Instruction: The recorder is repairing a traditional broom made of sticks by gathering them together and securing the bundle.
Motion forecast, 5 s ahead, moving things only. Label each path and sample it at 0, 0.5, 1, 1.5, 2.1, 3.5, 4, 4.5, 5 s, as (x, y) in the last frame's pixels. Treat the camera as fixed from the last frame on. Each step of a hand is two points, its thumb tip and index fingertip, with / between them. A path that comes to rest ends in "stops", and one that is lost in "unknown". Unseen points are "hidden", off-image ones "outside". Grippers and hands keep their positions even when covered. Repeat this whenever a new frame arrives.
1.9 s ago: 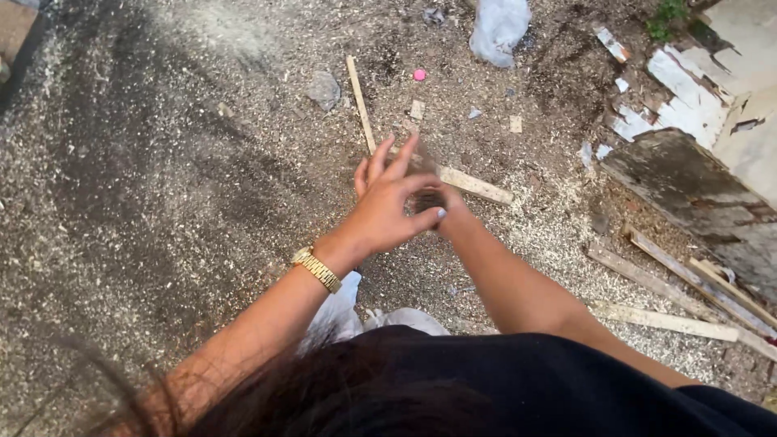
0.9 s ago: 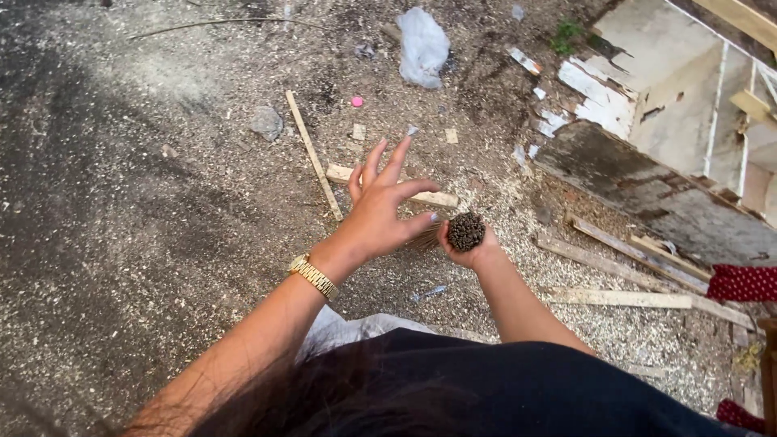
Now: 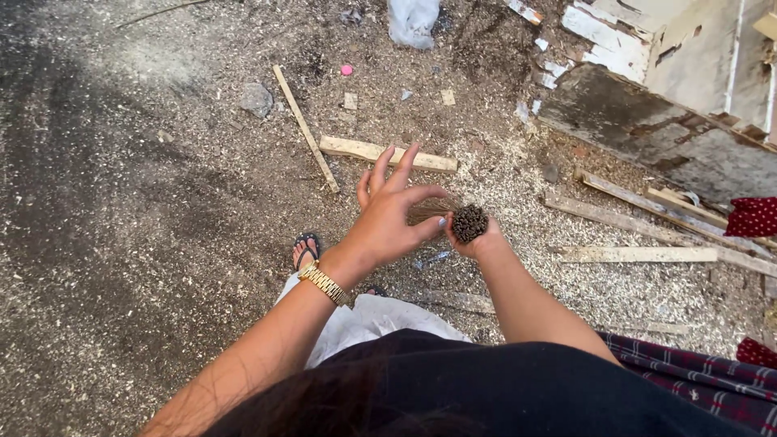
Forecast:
brown stick broom: (461, 221) (461, 216) (469, 224) (471, 223) (477, 221) (345, 78) (382, 32) (422, 47) outside
left hand: (441, 226)/(444, 204) (440, 230)/(445, 206) (456, 236)/(460, 214) (462, 234)/(466, 213) (473, 231)/(479, 214) (320, 32)/(324, 15) outside outside (399, 4)/outside
right hand: (476, 214)/(452, 209) (474, 211)/(453, 205) (479, 217)/(457, 211) (484, 217)/(463, 210) (490, 216)/(467, 210) (348, 101)/(347, 91) (386, 22)/(372, 30) (454, 55)/(444, 53) (398, 17)/(381, 19)

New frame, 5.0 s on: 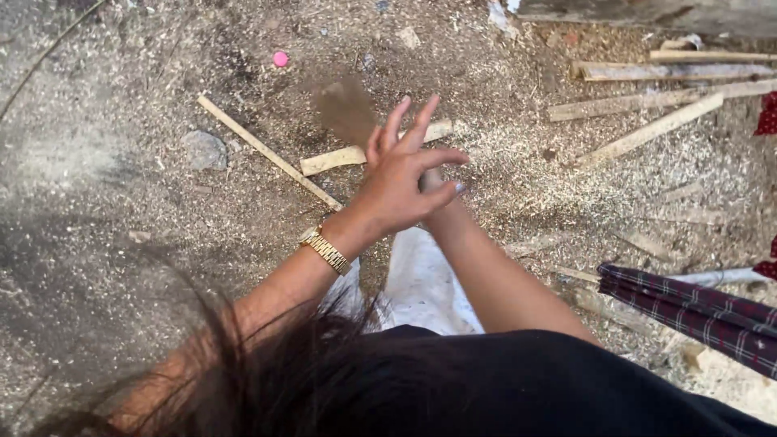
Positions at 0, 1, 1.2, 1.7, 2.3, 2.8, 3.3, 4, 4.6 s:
brown stick broom: (357, 124) (635, 186) (625, 205) (676, 168) (624, 170) (597, 143) (324, 117) (367, 94) (348, 58)
left hand: (454, 192)/(461, 171) (698, 229)/(700, 209) (725, 210)/(729, 192) (705, 192)/(705, 169) (687, 179)/(686, 157) (609, 153)/(610, 130) (346, 119)/(342, 93) (271, 127)/(267, 102) (245, 132)/(239, 107)
right hand: (419, 141)/(389, 135) (654, 192)/(634, 194) (641, 199)/(623, 201) (697, 155)/(678, 150) (634, 160)/(615, 170) (606, 121)/(591, 124) (320, 101)/(295, 114) (367, 80)/(358, 88) (408, 47)/(379, 43)

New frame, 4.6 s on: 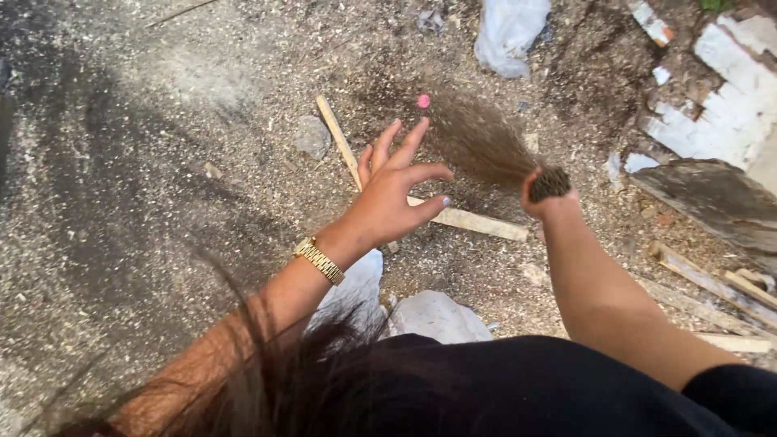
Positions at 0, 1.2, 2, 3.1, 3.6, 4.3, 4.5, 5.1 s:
brown stick broom: (507, 158) (623, 280) (621, 296) (594, 282) (568, 288) (423, 237) (434, 220) (482, 164)
left hand: (444, 209)/(450, 185) (718, 346)/(720, 313) (715, 366)/(719, 335) (642, 369)/(638, 337) (543, 365)/(542, 333) (349, 310)/(352, 275) (373, 284)/(377, 251) (471, 196)/(473, 169)
right hand: (564, 179)/(545, 165) (656, 289)/(636, 280) (635, 294)/(621, 296) (605, 276)/(580, 278) (582, 276)/(566, 281) (434, 219)/(420, 231) (440, 203)/(425, 211) (494, 148)/(476, 147)

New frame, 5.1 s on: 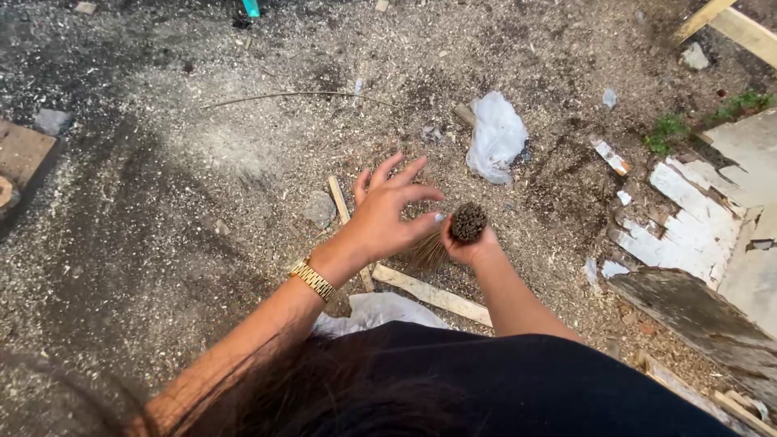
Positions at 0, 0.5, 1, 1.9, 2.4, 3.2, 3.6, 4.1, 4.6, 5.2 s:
brown stick broom: (458, 228) (455, 217) (452, 212) (315, 120) (562, 340) outside (639, 378) (482, 314) (369, 251) (314, 174)
left hand: (436, 224)/(440, 206) (429, 202)/(433, 184) (414, 195)/(417, 178) (392, 151)/(397, 135) (616, 354)/(621, 339) outside (704, 405)/(704, 381) (488, 328)/(485, 304) (326, 256)/(328, 230) (318, 181)/(315, 162)
right hand: (468, 217)/(452, 213) (464, 206)/(450, 207) (462, 200)/(450, 196) (333, 146)/(328, 129) (560, 318)/(540, 301) outside (650, 368)/(637, 371) (495, 302)/(481, 311) (384, 237)/(365, 250) (315, 152)/(298, 164)

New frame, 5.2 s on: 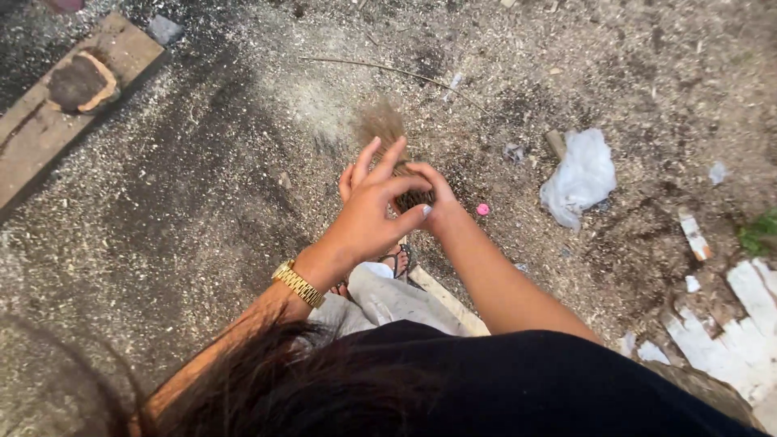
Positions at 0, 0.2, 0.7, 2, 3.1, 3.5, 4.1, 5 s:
brown stick broom: (406, 185) (384, 124) (534, 230) (435, 39) (473, 68) (464, 77) (477, 94) outside
left hand: (426, 214)/(427, 192) (455, 182)/(456, 163) (486, 129)/(491, 113) outside outside outside outside outside
right hand: (414, 164)/(394, 170) (431, 147)/(416, 143) (563, 245)/(545, 242) (450, 48)/(438, 45) (507, 95)/(496, 84) (471, 78)/(461, 81) (502, 117)/(494, 113) outside

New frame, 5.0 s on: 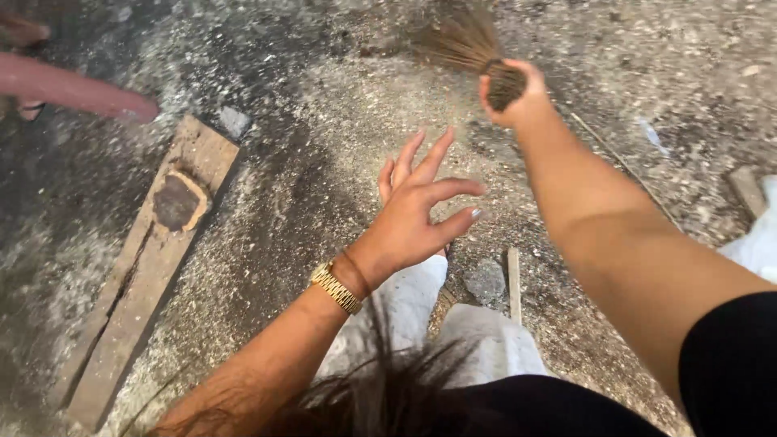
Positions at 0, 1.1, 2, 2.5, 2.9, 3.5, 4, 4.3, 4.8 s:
brown stick broom: (486, 67) (694, 417) outside outside outside outside outside outside outside
left hand: (475, 222)/(481, 200) outside outside outside outside outside outside outside outside
right hand: (509, 60)/(496, 70) outside outside outside outside outside outside outside outside

